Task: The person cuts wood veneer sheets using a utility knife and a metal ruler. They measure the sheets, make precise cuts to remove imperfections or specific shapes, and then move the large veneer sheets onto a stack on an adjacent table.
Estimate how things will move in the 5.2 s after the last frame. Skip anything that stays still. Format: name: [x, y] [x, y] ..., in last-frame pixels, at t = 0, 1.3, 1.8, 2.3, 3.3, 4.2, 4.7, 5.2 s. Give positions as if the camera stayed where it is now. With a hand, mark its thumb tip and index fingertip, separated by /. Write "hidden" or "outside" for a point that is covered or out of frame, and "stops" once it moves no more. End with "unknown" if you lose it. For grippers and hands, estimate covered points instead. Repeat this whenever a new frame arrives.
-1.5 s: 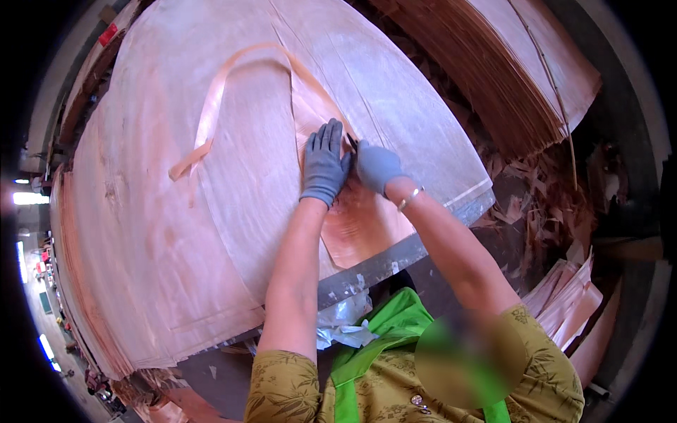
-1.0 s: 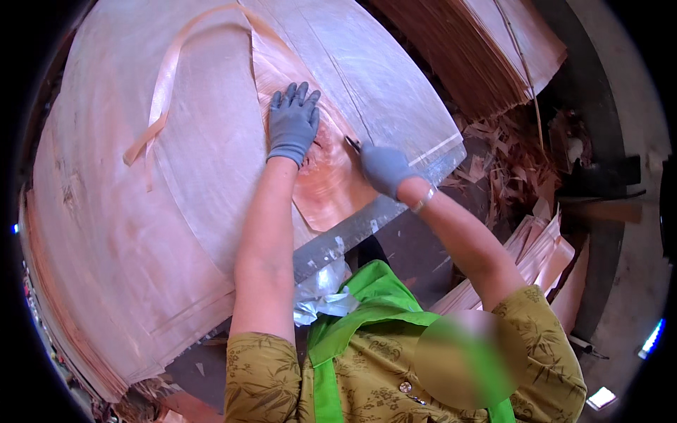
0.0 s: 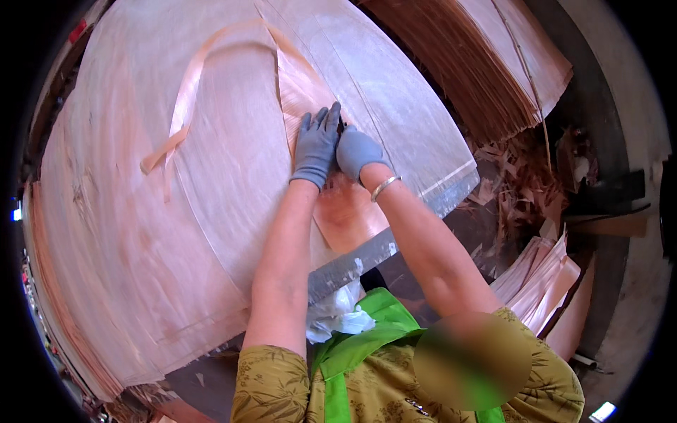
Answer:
black utility knife: [342, 128] [366, 182] [363, 185] [360, 175] [527, 189] [518, 83] [429, 17] outside
knotted veneer piece with long curled tail: [301, 93] [303, 90] [301, 99] [130, 192] hidden hidden hidden hidden
small triangular veneer patch: hidden hidden [374, 158] [356, 162] [382, 173] stops
left hand: [335, 131]/[332, 104] [346, 137]/[342, 119] [299, 88]/[272, 76] [91, 219]/[88, 205] [272, 285]/[244, 304] [328, 201]/[306, 224] [405, 223]/[398, 253] [458, 144]/[458, 154]
right hand: [343, 139]/[350, 140] [371, 195]/[374, 191] [371, 194]/[373, 191] [367, 190]/[365, 186] [524, 191]/[521, 188] [515, 89]/[513, 88] [431, 24]/[430, 24] outside

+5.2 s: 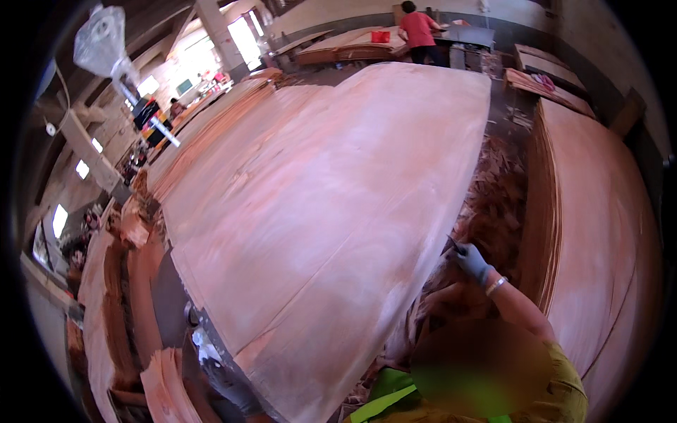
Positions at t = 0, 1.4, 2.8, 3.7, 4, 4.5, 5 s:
black utility knife: [456, 247] [194, 183] [340, 358] [317, 384] [320, 376] [320, 382] [324, 380]
white tape strip: [166, 132] [159, 176] [307, 378] [288, 387] [289, 379] [288, 384] [294, 381]
thin veneer sliver: hidden hidden hidden [260, 350] [234, 359] [232, 361] [248, 370]
left hand: [224, 368]/[209, 359] [168, 195]/[171, 189] [290, 386]/[286, 379] [258, 363]/[256, 361] [234, 370]/[235, 369] [241, 364]/[232, 355] [237, 381]/[236, 379]
right hand: [446, 255]/[445, 260] [183, 188]/[187, 192] [329, 371]/[334, 372] [306, 388]/[310, 389] [309, 381]/[312, 383] stops

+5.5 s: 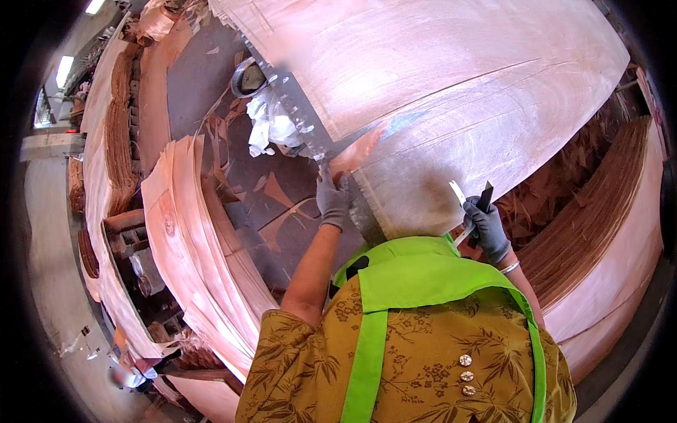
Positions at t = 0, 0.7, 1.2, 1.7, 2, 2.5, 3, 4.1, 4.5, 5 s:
black utility knife: [483, 203] [461, 156] [350, 87] [342, 102] [362, 114] [493, 140] [496, 191] [483, 167] [468, 139] [467, 141]
small triangular veneer patch: [354, 153] [278, 161] [267, 161] [293, 188] [315, 175] [367, 143] [396, 128] [376, 132] [359, 142] [404, 124]
white tape strip: [460, 197] [431, 156] [336, 95] [323, 105] [343, 112] [469, 138] [470, 178] [458, 154] [447, 124] [448, 124]
left hand: [339, 175]/[323, 161] [272, 188]/[272, 180] [268, 203]/[267, 194] [288, 217]/[288, 209] [296, 210]/[280, 197] [354, 151]/[351, 148] [391, 124]/[388, 124] [392, 119]/[388, 116] [405, 125]/[403, 121] [401, 137]/[402, 120]
right hand: [466, 205]/[464, 207] [444, 167]/[440, 163] [336, 113]/[339, 98] [322, 119]/[323, 111] [342, 138]/[345, 124] [470, 141]/[467, 140] [476, 190]/[474, 190] [467, 165]/[464, 167] [455, 134]/[452, 138] [455, 129]/[451, 132]

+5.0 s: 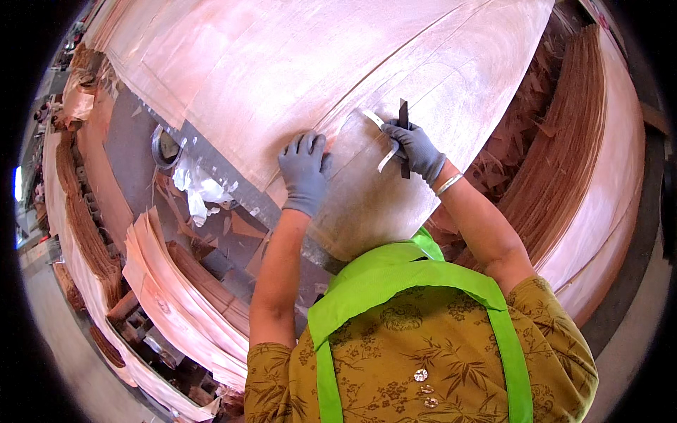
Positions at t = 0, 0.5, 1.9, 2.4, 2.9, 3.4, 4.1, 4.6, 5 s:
black utility knife: [404, 133] [403, 134] [377, 130] [379, 127] [382, 128] [406, 166] [372, 177] [315, 175] [315, 180]
small triangular veneer patch: [326, 146] [331, 142] [285, 185] [289, 179] [295, 177] [299, 169] [299, 169] [290, 177] [289, 181]
white tape strip: [377, 122] [375, 122] [355, 131] [350, 127] [364, 136] [378, 165] [346, 179] [291, 149] [285, 162]
left hand: [330, 156]/[324, 138] [328, 153]/[324, 139] [333, 143]/[341, 121] [331, 143]/[333, 120] [343, 142]/[352, 124] [286, 194]/[273, 186] [292, 208]/[275, 197] [274, 219]/[257, 210] [265, 223]/[253, 215]
right hand: [386, 126]/[383, 129] [384, 126]/[381, 129] [360, 128]/[361, 136] [361, 129]/[364, 139] [366, 141]/[370, 148] [384, 174]/[386, 177] [355, 185]/[360, 191] [313, 171]/[308, 165] [310, 179]/[311, 178]

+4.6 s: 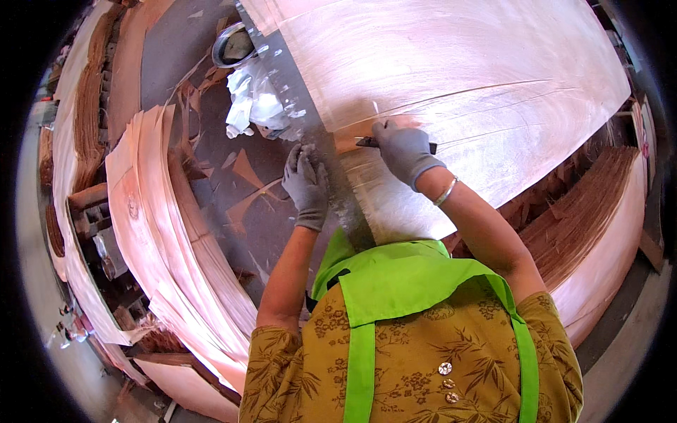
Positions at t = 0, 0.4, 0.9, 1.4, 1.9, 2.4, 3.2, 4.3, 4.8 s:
black utility knife: [386, 144] [381, 149] [384, 148] [378, 121] [365, 131] [382, 148] [435, 147] [438, 148] [413, 104]
small triangular veneer patch: [360, 134] [355, 138] [363, 136] [356, 137] [388, 130] [381, 131] [393, 132] [398, 129] [390, 134]
white tape strip: [377, 110] [362, 119] [368, 116] [360, 127] [355, 144] [361, 155] [417, 145] [420, 145] [400, 113]
left hand: [320, 166]/[309, 148] [309, 165]/[302, 151] [340, 141]/[333, 130] [340, 145]/[335, 121] [342, 141]/[344, 122] [337, 152]/[352, 139] [372, 126]/[375, 116] [381, 121]/[385, 117] [376, 132]/[382, 123]
right hand: [387, 140]/[383, 132] [378, 145]/[378, 145] [383, 148]/[379, 146] [368, 131]/[365, 127] [357, 143]/[357, 140] [369, 161]/[372, 166] [418, 145]/[417, 152] [423, 143]/[422, 149] [399, 110]/[401, 117]

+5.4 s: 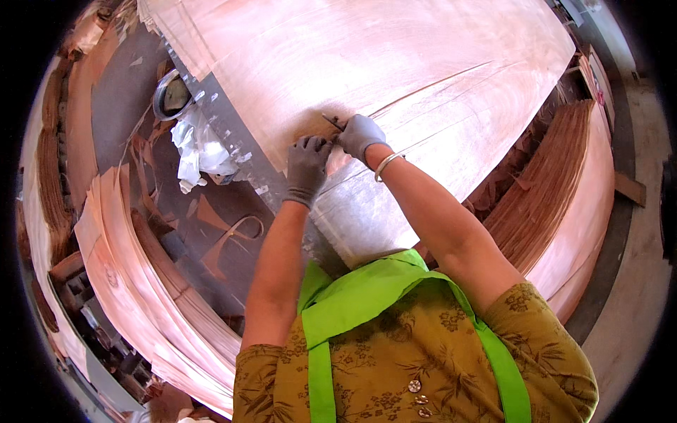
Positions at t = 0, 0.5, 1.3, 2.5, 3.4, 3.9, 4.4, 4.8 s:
black utility knife: [335, 125] [376, 166] [475, 232] hidden [537, 93] [534, 75] [537, 68] [538, 70]
large split veneer sheet: [397, 63] [397, 63] [397, 63] [397, 63] [501, 18] [479, 7] [458, 27] [445, 35]
left hand: [326, 154]/[329, 145] [322, 154]/[325, 146] [359, 152]/[357, 138] [448, 149]/[443, 130] [494, 118]/[486, 103] [483, 99]/[473, 92] [473, 104]/[460, 104] [477, 104]/[466, 104]
right hand: [341, 135]/[345, 135] [369, 169]/[374, 167] [473, 237]/[470, 233] [531, 213]/[528, 214] [536, 95]/[533, 96] [525, 65]/[525, 68] [530, 63]/[533, 68] [531, 64]/[534, 69]

